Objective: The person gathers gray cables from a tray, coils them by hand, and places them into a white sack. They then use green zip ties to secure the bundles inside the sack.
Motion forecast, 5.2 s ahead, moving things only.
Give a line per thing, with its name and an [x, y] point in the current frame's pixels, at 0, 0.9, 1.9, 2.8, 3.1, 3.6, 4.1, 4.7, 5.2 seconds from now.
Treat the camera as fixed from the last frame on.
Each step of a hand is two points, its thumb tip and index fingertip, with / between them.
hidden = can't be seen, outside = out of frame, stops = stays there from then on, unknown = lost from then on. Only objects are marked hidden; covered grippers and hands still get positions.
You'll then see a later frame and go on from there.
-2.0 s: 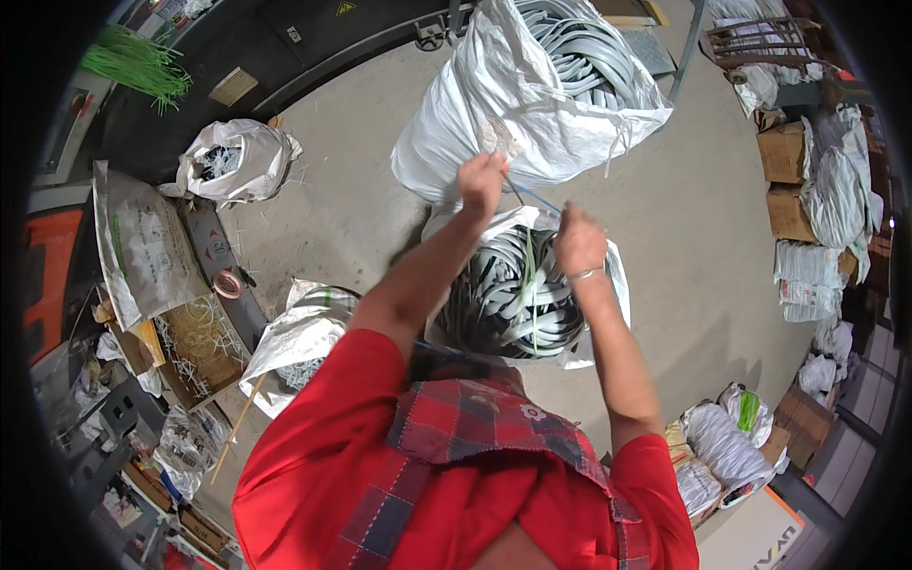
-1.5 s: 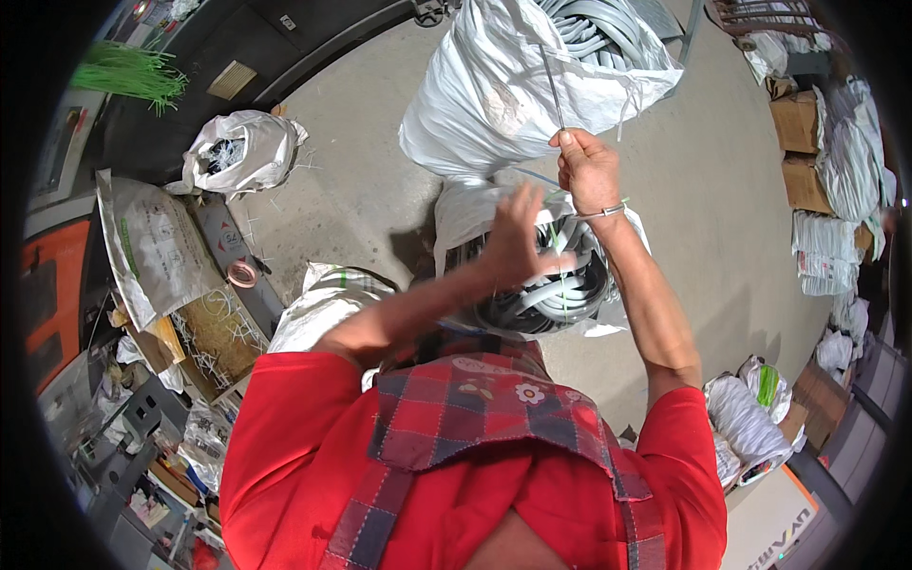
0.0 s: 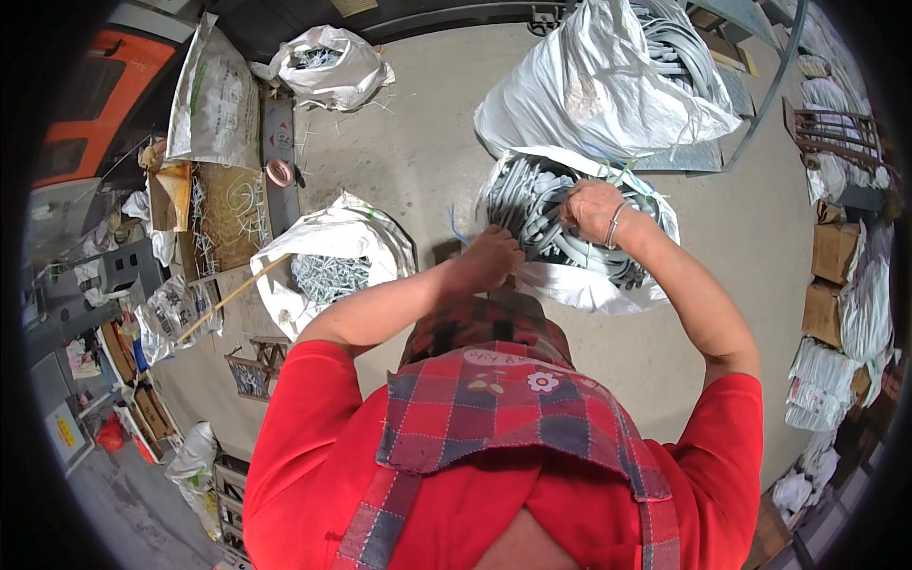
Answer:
long metal sack needle: hidden [526, 282] [588, 258] [649, 306] [640, 332] [632, 334] [670, 319] [613, 227] [607, 223]
green plastic tie string: [616, 182] [589, 200] [570, 221] [563, 295] [554, 303] [551, 314] [572, 299] hidden hidden
left hand: [508, 271]/[512, 262] [528, 295]/[515, 297] [527, 294]/[535, 296] [598, 223]/[609, 219] [584, 225]/[611, 228] [641, 202]/[631, 206] [606, 208]/[615, 197] [584, 227]/[594, 203] [586, 229]/[598, 210]
right hand: [572, 221]/[572, 223] [553, 263]/[555, 266] [583, 267]/[566, 272] [630, 327]/[616, 324] [617, 349]/[603, 343] [608, 351]/[594, 345] [640, 324]/[623, 325] [597, 235]/[610, 244] [603, 234]/[607, 255]

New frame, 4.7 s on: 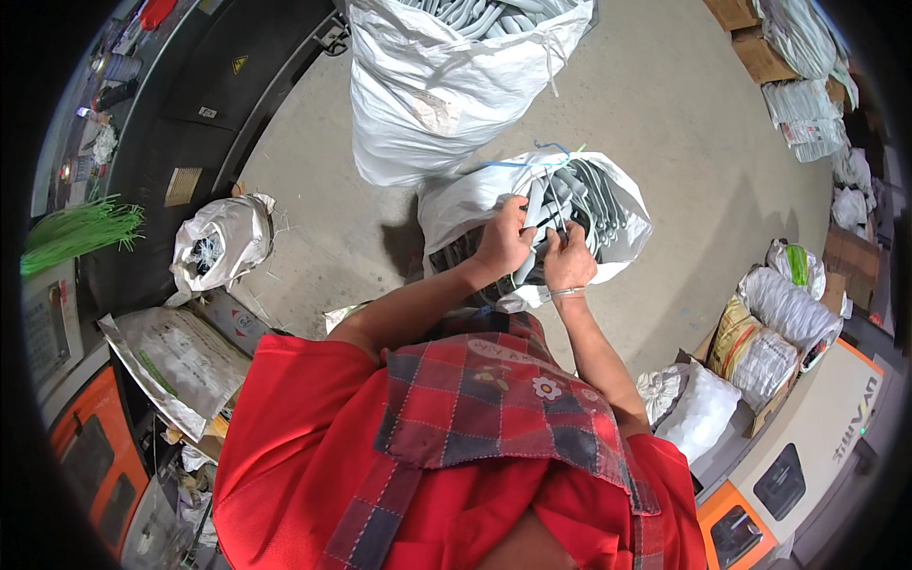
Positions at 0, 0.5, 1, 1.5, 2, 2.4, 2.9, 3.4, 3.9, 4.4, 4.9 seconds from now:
long metal sack needle: [557, 208] [548, 203] [564, 183] [612, 215] [650, 244] hidden hidden hidden hidden hidden [610, 261]
green plastic tie string: hidden hidden hidden hidden [574, 301] hidden hidden hidden hidden hidden [532, 245]
left hand: [534, 230]/[526, 202] [536, 226]/[533, 202] [536, 234]/[530, 204] [552, 230]/[547, 200] [546, 228]/[538, 200] [559, 213]/[535, 199] [553, 226]/[532, 199] [552, 240]/[538, 207] [544, 227]/[532, 227] [556, 247]/[560, 241] [534, 300]/[546, 293]
right hand: [549, 229]/[566, 225] [552, 218]/[569, 228] [561, 202]/[570, 200] [575, 200]/[583, 182] [629, 249]/[621, 258] [603, 255]/[594, 271] [579, 241]/[597, 243] [570, 255]/[595, 254] [596, 261]/[587, 271] [564, 257]/[575, 265] [628, 285]/[610, 274]

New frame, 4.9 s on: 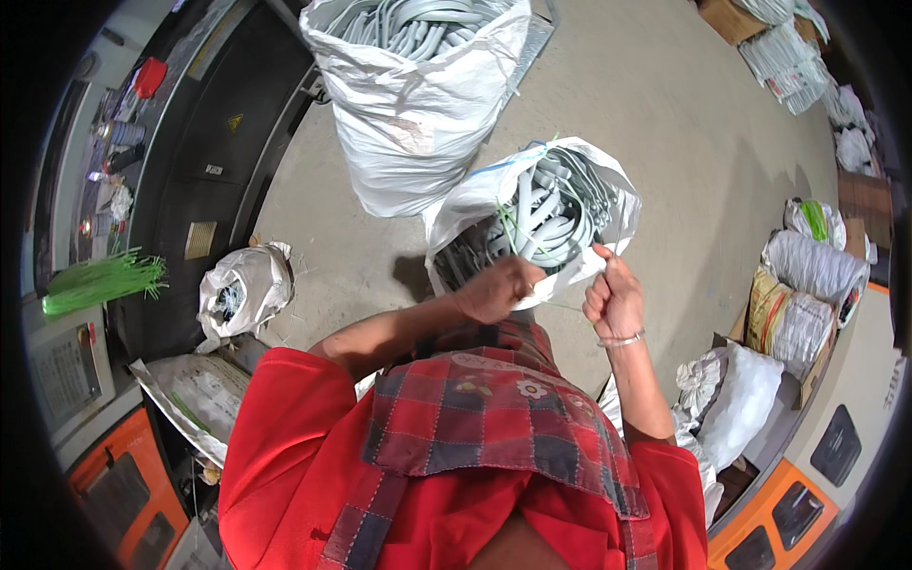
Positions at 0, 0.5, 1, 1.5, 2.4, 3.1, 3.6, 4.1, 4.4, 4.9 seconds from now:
long metal sack needle: [596, 237] [654, 252] [668, 173] [641, 158] [549, 198] [547, 170] [546, 153] [544, 132] [557, 115] [551, 155]
green plastic tie string: [509, 232] [506, 278] [554, 229] [596, 242] [522, 224] [537, 199] stops
blue plastic string: [524, 150] [524, 150] [524, 150] [539, 157] [534, 166] [528, 161] [529, 144] [558, 80] [507, 96] [507, 96]
left hand: [531, 291]/[541, 283] [570, 330]/[564, 336] [549, 226]/[551, 220] [534, 182]/[534, 181] [533, 187]/[531, 186] [535, 188]/[533, 183] [537, 190]/[534, 185] [539, 171]/[531, 168] [537, 171]/[528, 171] [536, 159]/[537, 173]
right hand: [619, 256]/[599, 249] [651, 289]/[625, 287] [671, 207]/[643, 204] [653, 200]/[632, 197] [558, 215]/[556, 209] [534, 162]/[541, 163] [545, 115]/[552, 125] [547, 94]/[556, 109] [585, 69]/[588, 80] [560, 230]/[560, 228]

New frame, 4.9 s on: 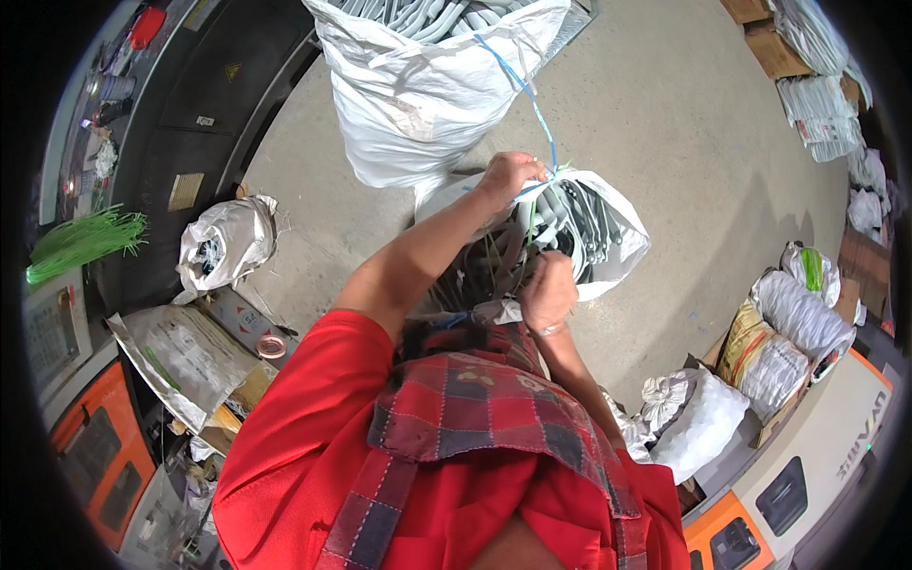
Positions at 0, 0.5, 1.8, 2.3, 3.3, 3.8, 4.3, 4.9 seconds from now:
smaller white woven sack of gray cables: [534, 245] [530, 242] [517, 243] [517, 243] [522, 244] [516, 247] [515, 238] [513, 235]
long metal sack needle: [556, 173] [544, 203] hidden hidden hidden [557, 204] hidden hidden
green plastic tie string: [530, 228] [527, 244] [517, 235] [525, 225] [528, 232] [526, 237] [525, 236] [458, 278]
left hand: [539, 169]/[537, 181] [537, 198]/[534, 197] [521, 204]/[522, 201] [534, 192]/[531, 189] [535, 200]/[549, 206] [518, 198]/[521, 197] [513, 179]/[514, 183] [458, 198]/[446, 162]
right hand: [549, 255]/[549, 253] [549, 213]/[543, 228] [536, 200]/[540, 207] [544, 193]/[548, 197] [537, 201]/[544, 203] [566, 204]/[561, 207] [589, 245]/[584, 244] [601, 254]/[616, 260]

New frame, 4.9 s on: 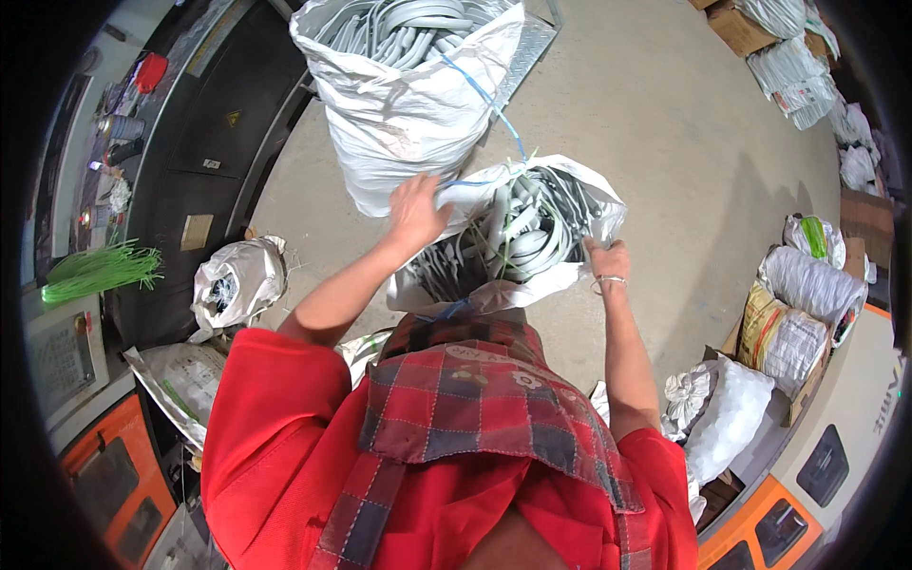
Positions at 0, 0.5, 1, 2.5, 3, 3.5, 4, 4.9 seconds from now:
smaller white woven sack of gray cables: [507, 239] [473, 253] [498, 238] hidden hidden hidden hidden hidden
green plastic tie string: hidden hidden hidden hidden hidden hidden [60, 271] [127, 309]
left hand: [449, 206]/[435, 176] [367, 285]/[371, 289] [408, 265]/[404, 262] [304, 409]/[302, 407] [233, 379]/[236, 377] [205, 363]/[204, 358] [180, 362]/[180, 356] [58, 306]/[59, 293]
right hand: [592, 243]/[608, 248] [586, 273]/[586, 271] [605, 229]/[614, 229] [62, 288]/[64, 279] [60, 282]/[64, 279] [63, 281]/[65, 272] [54, 274]/[56, 268] [239, 297]/[249, 293]

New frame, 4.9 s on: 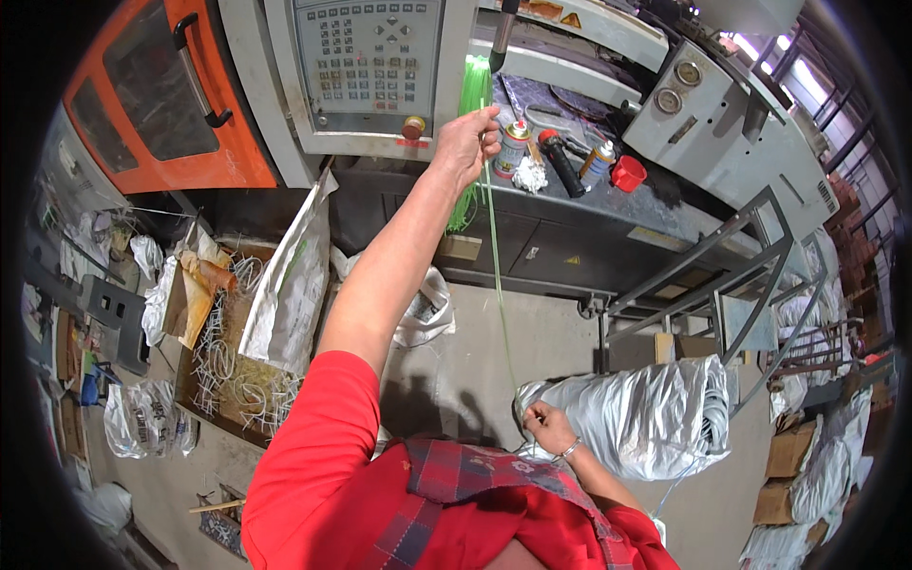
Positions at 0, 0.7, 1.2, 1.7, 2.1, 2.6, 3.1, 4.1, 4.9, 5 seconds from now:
long metal sack needle: hidden [612, 384] [601, 412] [659, 451] [703, 497] [700, 491] [697, 485] hidden [691, 451] [691, 453]
green plastic tie string: [497, 271] [508, 427] [527, 425] [600, 420] [682, 486] [672, 478] [701, 487] hidden hidden hidden
left hand: [489, 110]/[498, 111] [590, 363]/[592, 368] [589, 378]/[597, 392] [631, 389]/[629, 400] [695, 458]/[699, 451] [681, 471]/[681, 469] [710, 467]/[705, 464] [641, 357]/[644, 347] [684, 365]/[682, 365] [686, 367]/[683, 366]
right hand: [529, 412]/[530, 417] [651, 446]/[626, 411] [627, 462]/[607, 441] [643, 448]/[643, 443] [695, 504]/[691, 495] [666, 480]/[664, 478] [687, 484]/[685, 481] [672, 455]/[675, 467] [676, 451]/[676, 454] [675, 453]/[675, 455]

